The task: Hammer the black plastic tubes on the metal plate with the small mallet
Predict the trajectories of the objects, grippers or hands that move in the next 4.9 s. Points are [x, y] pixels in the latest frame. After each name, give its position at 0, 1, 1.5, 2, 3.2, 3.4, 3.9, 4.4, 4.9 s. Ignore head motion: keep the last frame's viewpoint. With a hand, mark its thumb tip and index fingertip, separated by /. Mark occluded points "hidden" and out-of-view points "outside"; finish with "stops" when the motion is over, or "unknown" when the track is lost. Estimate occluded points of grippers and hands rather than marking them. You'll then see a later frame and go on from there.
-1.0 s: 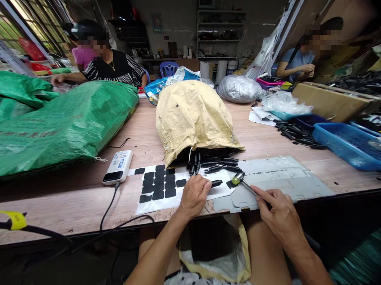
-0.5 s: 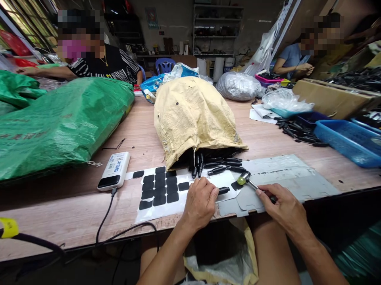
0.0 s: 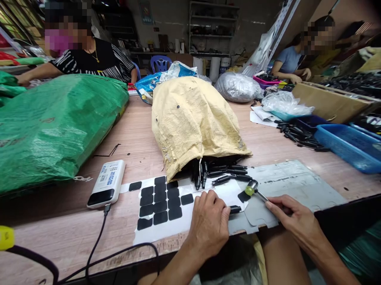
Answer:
open yellow sack with white lining: [229, 261] hidden hidden [222, 272] [229, 271] [223, 267] stops
black plastic tube: hidden hidden hidden hidden hidden hidden hidden [168, 215] [177, 213]
right hand: [268, 204]/[267, 202] [270, 203]/[267, 200] [260, 259]/[258, 251] [259, 252]/[245, 240] [284, 269]/[272, 255] [290, 263]/[277, 247] [245, 153]/[241, 148] [250, 158]/[249, 152] [268, 206]/[267, 191]

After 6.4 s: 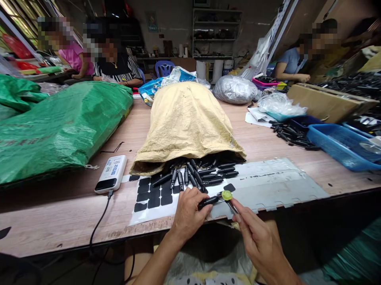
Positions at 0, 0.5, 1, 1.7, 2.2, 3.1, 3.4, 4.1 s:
small mallet with yellow-green head: [233, 207] [229, 209] [242, 198] [249, 190] [248, 190] [249, 191] [250, 192] [240, 204]
black plastic tube: [174, 178] [174, 178] [174, 178] [174, 178] [174, 178] [174, 176] [182, 180] [212, 198]
left hand: [210, 205]/[211, 200] [210, 205]/[211, 200] [208, 206]/[210, 200] [213, 210]/[214, 204] [199, 252]/[204, 240] [175, 179]/[172, 174] [186, 183]/[185, 179] [214, 201]/[213, 197]
right hand: [239, 219]/[231, 198] [235, 222]/[227, 200] [248, 208]/[240, 191] [257, 197]/[249, 185] [258, 197]/[249, 185] [256, 201]/[253, 188] [260, 201]/[258, 197] [252, 218]/[243, 199]

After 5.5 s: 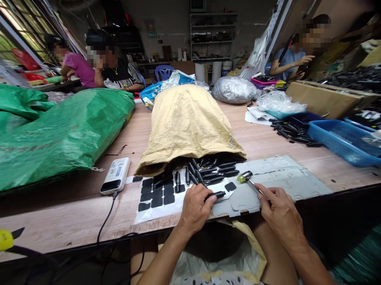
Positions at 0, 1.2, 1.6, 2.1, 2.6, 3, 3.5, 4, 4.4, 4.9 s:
small mallet with yellow-green head: [255, 188] [254, 187] [255, 188] [256, 186] [255, 187] [256, 186] [238, 202] [229, 203] [255, 190] [256, 187]
black plastic tube: [164, 180] [166, 179] [169, 186] [178, 194] [219, 194] [217, 196] [216, 196] [212, 196] [216, 196] [217, 196]
left hand: [215, 195]/[215, 196] [168, 182]/[166, 176] [172, 183]/[170, 185] [183, 193]/[176, 189] [221, 198]/[225, 192] [219, 200]/[218, 195] [218, 200]/[217, 195] [218, 200]/[217, 196] [216, 200]/[216, 195] [218, 198]/[216, 196]
right hand: [261, 195]/[256, 184] [263, 196]/[257, 183] [263, 196]/[256, 182] [264, 196]/[257, 182] [263, 196]/[257, 182] [262, 194]/[258, 186] [249, 217]/[238, 197] [242, 219]/[229, 200] [265, 200]/[258, 186] [261, 194]/[256, 184]

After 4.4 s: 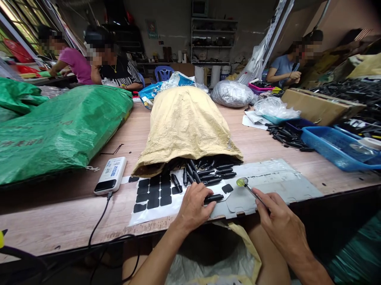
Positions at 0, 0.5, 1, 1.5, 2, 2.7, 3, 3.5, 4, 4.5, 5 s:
small mallet with yellow-green head: [252, 192] [253, 190] [252, 190] [252, 190] [252, 190] [252, 189] [243, 194] [230, 201] [236, 196] [247, 191] [248, 189]
black plastic tube: [213, 198] [214, 198] [225, 258] hidden hidden hidden hidden hidden hidden hidden hidden
black plastic tube: [176, 183] [176, 183] [176, 183] [176, 183] [173, 181] [209, 197] [209, 196] [209, 196] [210, 196] [209, 198] [212, 200]
left hand: [213, 202]/[213, 196] [216, 200]/[214, 198] [223, 269]/[223, 259] [221, 269]/[223, 265] [175, 183]/[172, 183] [211, 199]/[211, 192] [211, 200]/[211, 195] [211, 200]/[211, 196] [210, 200]/[210, 196] [208, 201]/[209, 197] [211, 206]/[212, 202]
right hand: [261, 202]/[254, 188] [257, 196]/[252, 186] [257, 196]/[253, 185] [257, 197]/[253, 186] [258, 197]/[253, 186] [257, 195]/[255, 188] [248, 203]/[242, 190] [240, 210]/[228, 195] [243, 206]/[235, 190] [254, 194]/[247, 186] [254, 193]/[248, 184]

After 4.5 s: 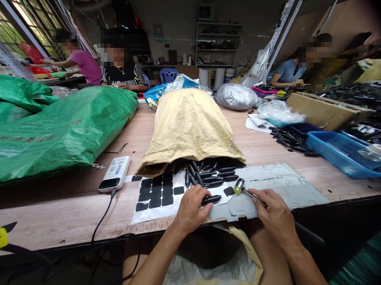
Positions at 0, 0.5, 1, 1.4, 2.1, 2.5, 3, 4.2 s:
small mallet with yellow-green head: [249, 194] [250, 193] [251, 193] [250, 192] [250, 192] [253, 190] [233, 199] [247, 193]
black plastic tube: hidden [183, 174] [183, 174] [183, 174] [184, 176] [214, 198] stops
left hand: [210, 203]/[211, 198] [212, 207]/[214, 204] [202, 260]/[207, 246] [219, 264]/[226, 259] [186, 182]/[186, 178] [211, 203]/[212, 197] [210, 204]/[212, 199] [209, 206]/[211, 200]
right hand: [256, 198]/[249, 190] [256, 197]/[250, 187] [253, 194]/[250, 186] [252, 195]/[250, 186] [252, 193]/[250, 186] [254, 192]/[252, 184] [239, 207]/[229, 193] [249, 195]/[244, 188]

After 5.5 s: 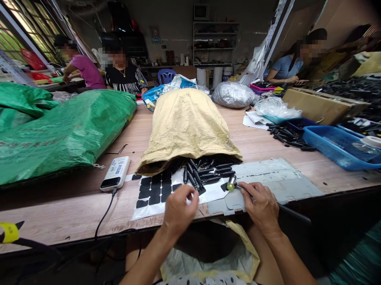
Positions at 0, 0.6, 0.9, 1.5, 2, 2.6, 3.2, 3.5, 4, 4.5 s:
small mallet with yellow-green head: [243, 189] [243, 189] [249, 189] [231, 198] [233, 195] [245, 190] stops
black plastic tube: [185, 176] [180, 181] [213, 195] [210, 196] [211, 195] [213, 196] hidden hidden hidden hidden
black plastic tube: hidden hidden hidden [192, 180] [192, 180] [192, 180] [192, 180] [192, 180] [193, 183] [207, 195]
left hand: [195, 194]/[196, 198] [184, 184]/[184, 180] [212, 200]/[213, 194] [211, 199]/[211, 196] [209, 201]/[211, 196] [210, 201]/[210, 196] [206, 257]/[209, 246] [212, 264]/[217, 255] [191, 186]/[194, 181] [207, 199]/[206, 195]
right hand: [245, 190]/[240, 183] [244, 190]/[240, 183] [252, 191]/[246, 180] [238, 204]/[227, 192] [237, 201]/[228, 188] [247, 190]/[241, 184] stops

